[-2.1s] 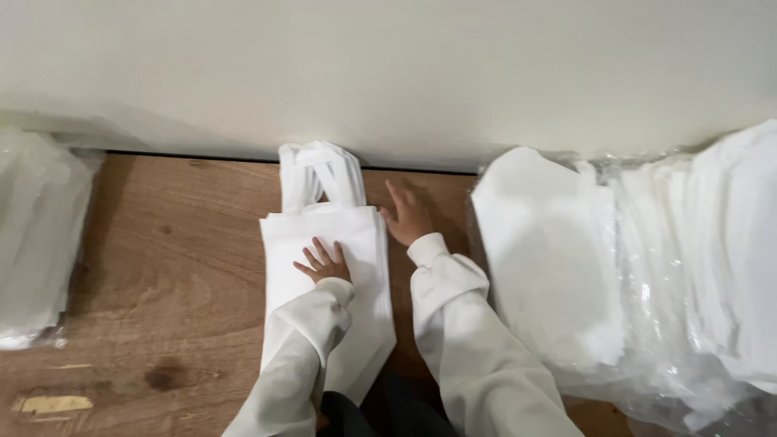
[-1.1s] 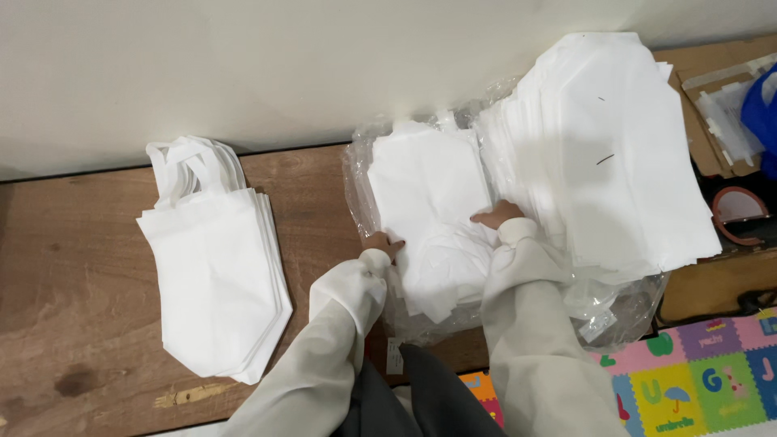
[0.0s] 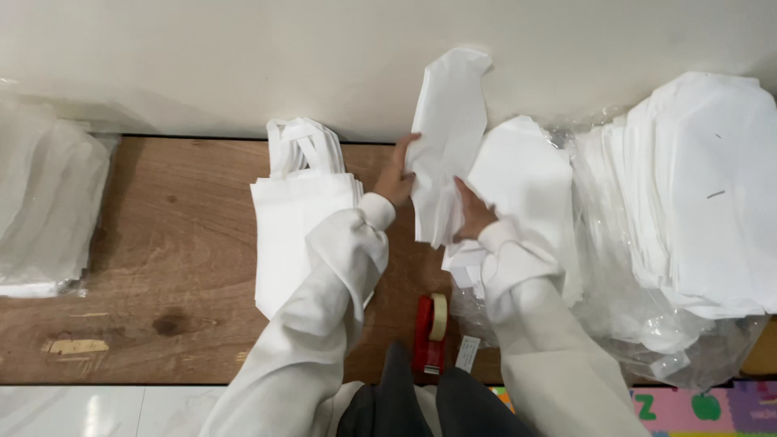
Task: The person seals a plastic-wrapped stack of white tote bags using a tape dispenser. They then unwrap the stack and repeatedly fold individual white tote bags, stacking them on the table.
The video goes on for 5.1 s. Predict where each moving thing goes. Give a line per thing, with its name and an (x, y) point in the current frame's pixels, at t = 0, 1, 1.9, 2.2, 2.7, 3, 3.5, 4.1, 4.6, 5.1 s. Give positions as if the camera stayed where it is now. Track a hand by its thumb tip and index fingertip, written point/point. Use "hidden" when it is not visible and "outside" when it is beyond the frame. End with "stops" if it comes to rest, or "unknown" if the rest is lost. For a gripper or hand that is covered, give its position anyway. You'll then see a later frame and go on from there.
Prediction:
white tote bag: (447, 146) (264, 186) (313, 241) (299, 243) stops
white tote bag: (524, 194) (524, 194) (524, 194) (524, 194) (524, 194) (528, 200) (522, 204) (631, 182) (569, 249) (525, 250)
left hand: (410, 172)/(416, 133) (250, 202)/(256, 187) (299, 253)/(283, 219) (409, 254)/(416, 231) (469, 287)/(476, 253) (456, 289)/(488, 251) (478, 273)/(489, 260) (577, 175)/(573, 174) (539, 130)/(550, 143) (480, 199)/(466, 203)
right hand: (453, 239)/(460, 176) outside/(314, 12) (316, 143)/(324, 129) (446, 189)/(453, 175) (513, 246)/(543, 220) (548, 254)/(548, 252) (562, 247)/(557, 237) (666, 204)/(692, 175) (597, 197)/(604, 185) (567, 191)/(597, 182)

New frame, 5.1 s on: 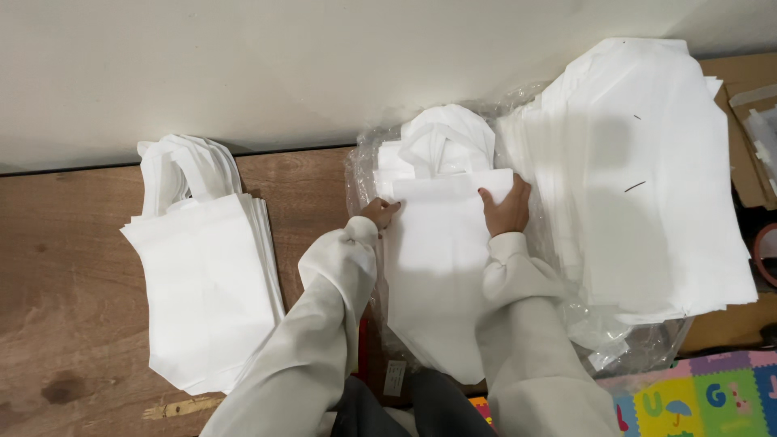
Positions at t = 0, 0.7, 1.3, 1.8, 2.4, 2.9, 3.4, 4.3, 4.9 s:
white tote bag: (443, 261) (449, 238) (355, 261) (64, 310) (186, 293) (203, 288) stops
white tote bag: hidden hidden (423, 273) (423, 273) (423, 273) (423, 273) (423, 273) (441, 259) (451, 270)
left hand: (399, 204)/(388, 207) (428, 161)/(418, 153) (312, 182)/(307, 87) outside (137, 159)/(112, 136) (170, 246)/(140, 237) (197, 244)/(183, 214) (403, 221)/(395, 203) (419, 151)/(399, 154)
right hand: (482, 190)/(512, 177) (497, 171)/(506, 162) (431, 190)/(440, 175) (152, 240)/(158, 228) (241, 256)/(264, 222) (230, 259)/(268, 240) (196, 288)/(209, 249) (474, 236)/(508, 231) (489, 243)/(500, 215)

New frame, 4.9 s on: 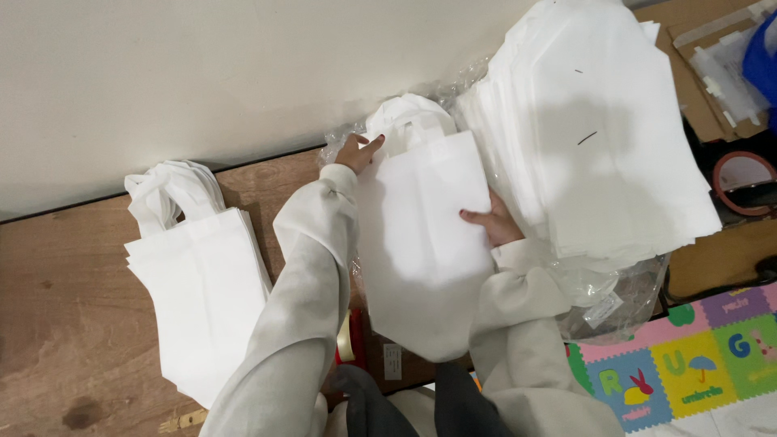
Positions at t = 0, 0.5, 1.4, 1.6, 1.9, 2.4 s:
white tote bag: (425, 243) (412, 270) (173, 339) (184, 324) (180, 318) (214, 298)
left hand: (383, 137)/(367, 145) (405, 151)/(398, 137) (82, 172)/(68, 139) (102, 201)/(89, 182) (97, 190)/(74, 169) (219, 255)/(213, 219)
right hand: (459, 212)/(467, 185) (425, 230)/(453, 209) (226, 279)/(252, 240) (229, 278)/(252, 248) (243, 266)/(258, 247) (199, 318)/(206, 283)

